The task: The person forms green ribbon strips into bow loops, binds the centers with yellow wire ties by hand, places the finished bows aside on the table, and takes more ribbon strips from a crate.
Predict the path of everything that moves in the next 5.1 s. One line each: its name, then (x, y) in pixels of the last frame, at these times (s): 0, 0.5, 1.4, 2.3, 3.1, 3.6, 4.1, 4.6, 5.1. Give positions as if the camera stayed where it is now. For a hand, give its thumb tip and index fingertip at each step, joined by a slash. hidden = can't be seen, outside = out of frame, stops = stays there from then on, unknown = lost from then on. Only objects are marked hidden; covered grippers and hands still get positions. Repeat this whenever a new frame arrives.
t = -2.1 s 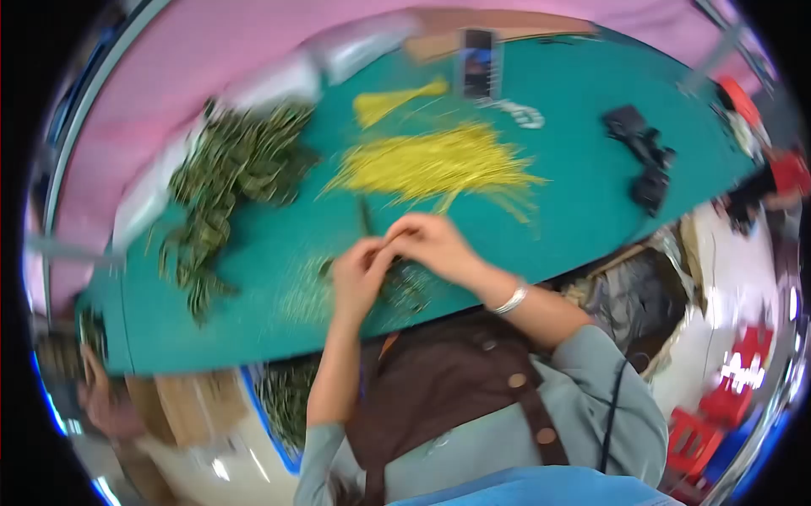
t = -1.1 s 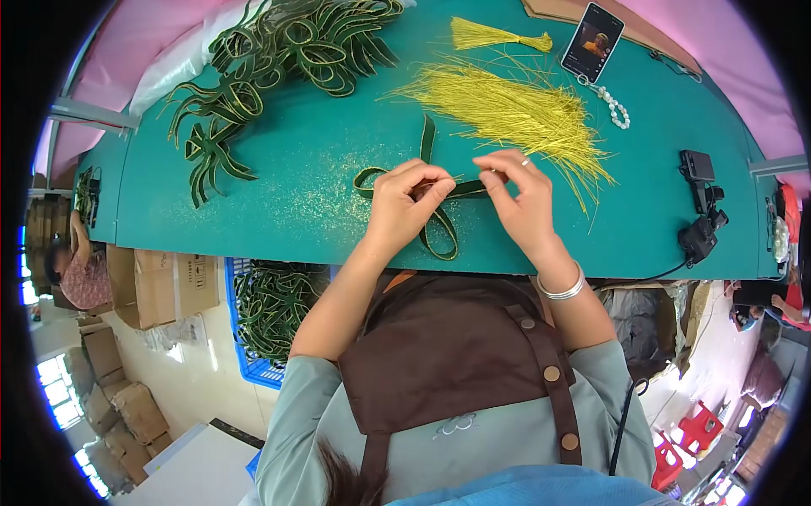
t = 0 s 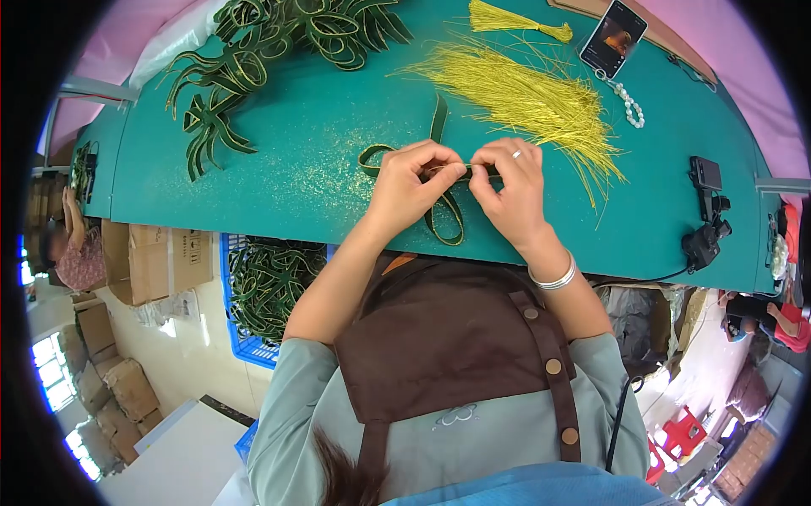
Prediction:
green ribbon bow with gold edges: (433, 172) (427, 175) (433, 179) (437, 184) (434, 185) (440, 188) (426, 195) (179, 261) hidden
yellow wire tie: (468, 166) (433, 197) (431, 173) (435, 182) (433, 183) (455, 175) (444, 177) hidden hidden
left hand: (458, 169)/(456, 163) (430, 182)/(435, 193) (425, 172)/(418, 170) (428, 189)/(426, 187) (431, 195)/(425, 188) (448, 185)/(446, 180) (434, 182)/(432, 178) (173, 261)/(171, 258) (181, 219)/(170, 215)
right hand: (475, 166)/(478, 163) (447, 210)/(443, 205) (441, 177)/(439, 171) (441, 179)/(443, 173) (447, 183)/(445, 181) (467, 174)/(467, 169) (469, 176)/(466, 166) (515, 118)/(513, 109) (497, 105)/(498, 103)

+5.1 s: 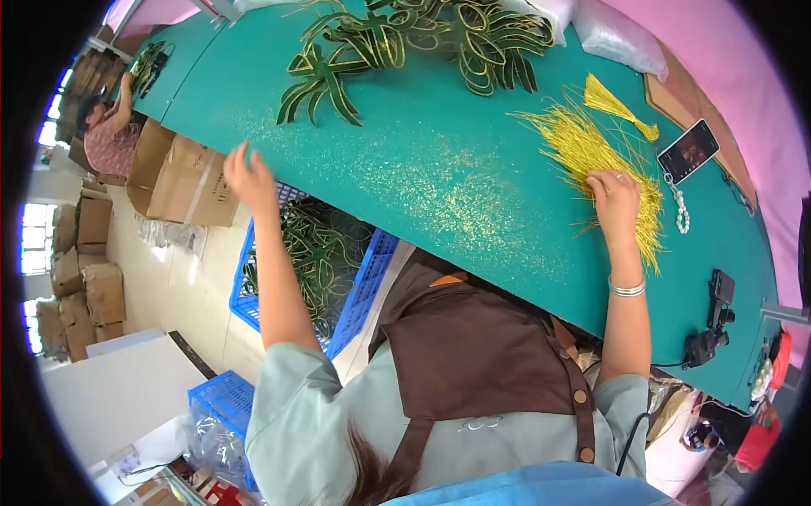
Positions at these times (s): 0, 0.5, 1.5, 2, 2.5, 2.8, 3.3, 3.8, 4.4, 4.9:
green ribbon bow with gold edges: hidden hidden hidden (396, 83) (410, 84) (536, 209) (548, 219) stops
green ribbon bow with gold edges: hidden hidden (415, 102) (456, 151) (470, 154) stops
small bunch of green ribbon bows: (322, 73) (323, 79) (375, 75) (362, 83) stops
yellow wire tie: hidden hidden hidden (597, 220) (592, 207) (606, 222) (551, 224) (546, 222) (545, 218) (523, 195)
left hand: (255, 154)/(245, 144) (302, 93)/(300, 86) (367, 107)/(372, 96) (422, 148)/(417, 139) (387, 101)/(390, 86) (519, 232)/(518, 220) (525, 217)/(543, 203) (528, 221)/(542, 210) (525, 208)/(531, 204) (509, 180)/(510, 178)
right hand: (590, 179)/(591, 177) (600, 191)/(600, 184) (605, 206)/(605, 205) (609, 212)/(607, 210) (601, 212)/(599, 212) (617, 216)/(616, 214) (565, 235)/(569, 234) (557, 232)/(562, 230) (560, 228)/(563, 228) (624, 232)/(624, 224)

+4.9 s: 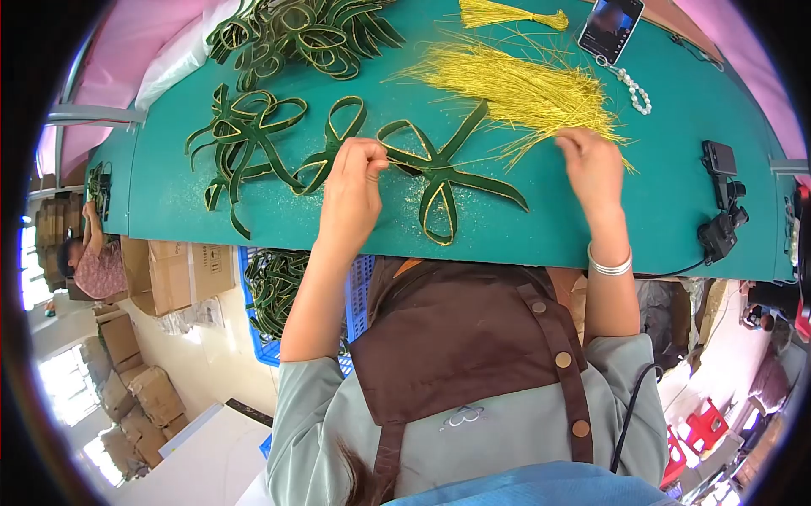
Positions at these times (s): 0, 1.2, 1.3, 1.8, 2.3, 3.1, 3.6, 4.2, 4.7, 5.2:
yellow wire tie: (403, 163) (429, 157) (450, 152) (459, 153) (463, 151) (463, 155) (445, 201) (423, 195) (436, 178) (436, 176)
left hand: (381, 157)/(379, 154) (426, 138)/(424, 134) (445, 140)/(442, 135) (455, 161)/(449, 153) (452, 156)/(449, 153) (450, 162)/(448, 160) (433, 202)/(438, 204) (412, 175)/(406, 177) (432, 185)/(426, 179) (432, 185)/(427, 180)
right hand: (561, 144)/(558, 134) (470, 158)/(470, 144) (451, 160)/(452, 149) (465, 149)/(460, 147) (493, 138)/(486, 128) (475, 159)/(477, 150) (461, 196)/(462, 192) (433, 210)/(432, 207) (442, 180)/(444, 175) (442, 180)/(443, 173)

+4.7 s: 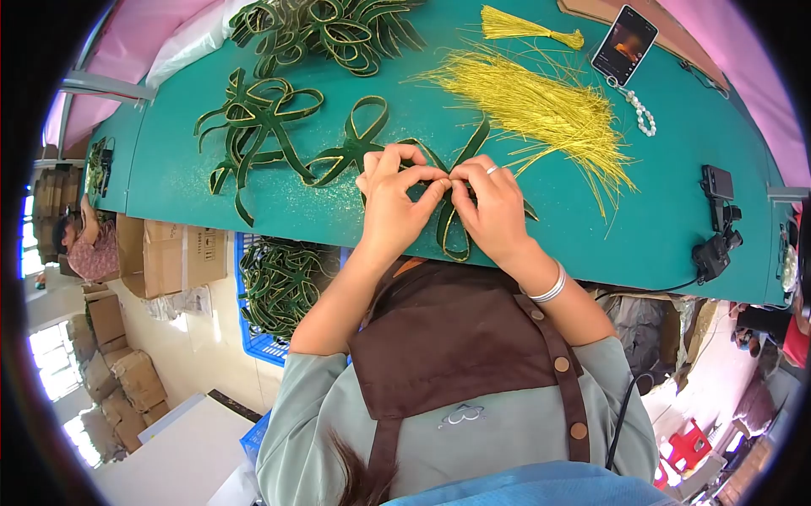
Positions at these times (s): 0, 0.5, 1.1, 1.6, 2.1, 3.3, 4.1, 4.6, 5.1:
green ribbon bow with gold edges: (450, 185) (452, 184) (453, 189) (452, 188) (457, 189) (240, 200) hidden hidden hidden
green ribbon bow with gold edges: (356, 148) (356, 148) (356, 148) (356, 148) (356, 148) (356, 148) (348, 156) (446, 171) (459, 168)
green ribbon bow with gold edges: (270, 118) (270, 118) (270, 118) (270, 118) (270, 118) (270, 118) (270, 118) (333, 192) (290, 178)
yellow wire tie: (450, 180) (450, 178) (452, 187) (452, 188) (469, 182) hidden hidden hidden hidden
yellow wire tie: hidden hidden hidden hidden hidden (479, 150) (484, 158) (454, 168) (474, 174)
left hand: (445, 187)/(440, 180) (445, 187)/(441, 181) (446, 193)/(441, 188) (448, 193)/(442, 191) (458, 189)/(458, 182) (237, 189)/(233, 187) (316, 165)/(318, 149) (434, 198)/(428, 166) (394, 165)/(399, 146)
right hand: (456, 183)/(458, 178) (455, 182)/(457, 175) (461, 184)/(458, 180) (461, 187)/(460, 186) (481, 181)/(482, 176) (501, 142)/(502, 131) (501, 167)/(502, 161) (465, 173)/(468, 169) (481, 179)/(486, 178)

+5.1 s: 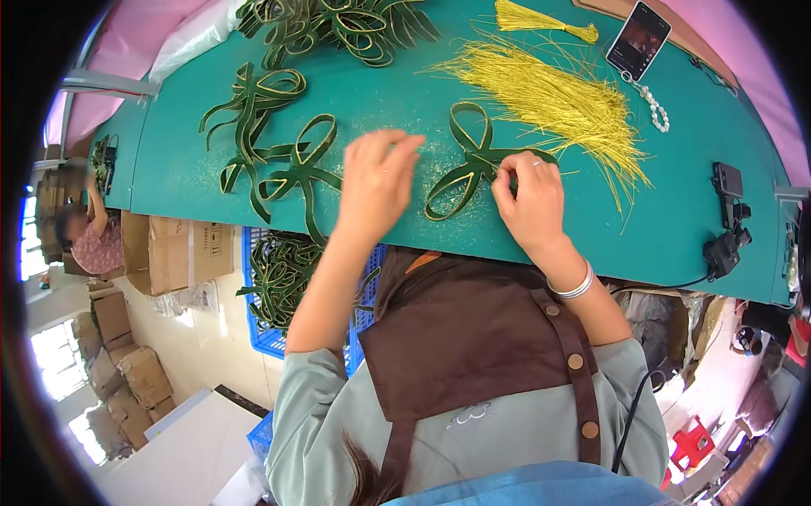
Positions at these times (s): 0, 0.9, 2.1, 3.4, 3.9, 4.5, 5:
yellow wire tie: (494, 167) (489, 157) (480, 149) (478, 143) (502, 152) (517, 157) (521, 153)
left hand: (413, 156)/(419, 137) (436, 143)/(437, 138) (458, 160)/(465, 142) (450, 138)/(452, 131) (497, 164)/(501, 141) (512, 164)/(512, 152) (508, 158)/(505, 151)
right hand: (501, 172)/(506, 171) (509, 166)/(510, 164) (498, 160)/(500, 156) (497, 162)/(493, 153) (508, 156)/(503, 150) (521, 153)/(519, 143) (535, 154)/(536, 144)

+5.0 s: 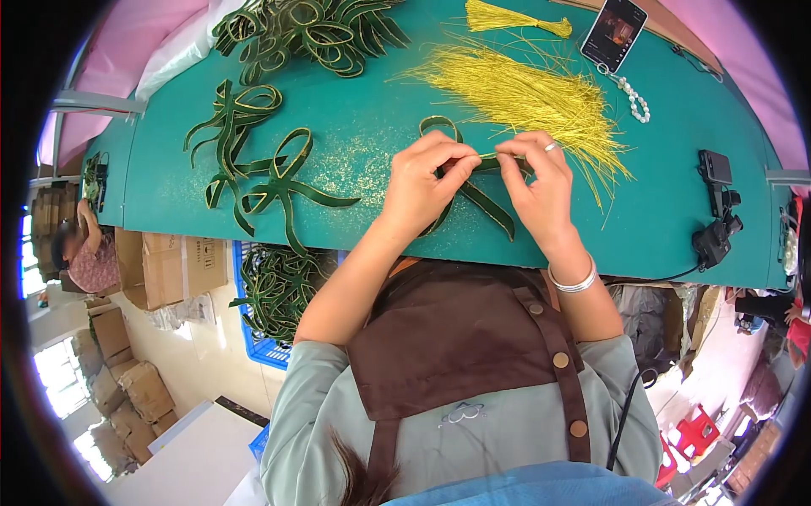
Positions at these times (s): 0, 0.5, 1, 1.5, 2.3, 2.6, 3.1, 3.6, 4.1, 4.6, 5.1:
green ribbon bow with gold edges: (456, 173) (451, 183) (443, 185) (449, 182) (447, 187) (446, 185) (449, 185) (449, 187) (447, 188) (199, 306) hidden
yellow wire tie: (488, 156) (441, 209) (432, 204) (450, 174) (447, 182) (447, 179) (457, 182) (472, 172) (462, 184) hidden hidden
left hand: (475, 161)/(471, 155) (435, 186)/(445, 199) (426, 170)/(419, 172) (447, 183)/(441, 174) (443, 191)/(438, 182) (444, 189)/(440, 183) (445, 192)/(445, 183) (461, 181)/(461, 176) (455, 185)/(455, 181) (194, 307)/(196, 309) (264, 199)/(265, 180)
right hand: (503, 155)/(503, 145) (452, 210)/(453, 206) (444, 206)/(444, 203) (454, 177)/(456, 172) (456, 177)/(456, 173) (457, 182)/(457, 178) (471, 179)/(473, 177) (481, 174)/(484, 171) (473, 186)/(472, 173) (458, 123)/(463, 119) (476, 149)/(476, 144)

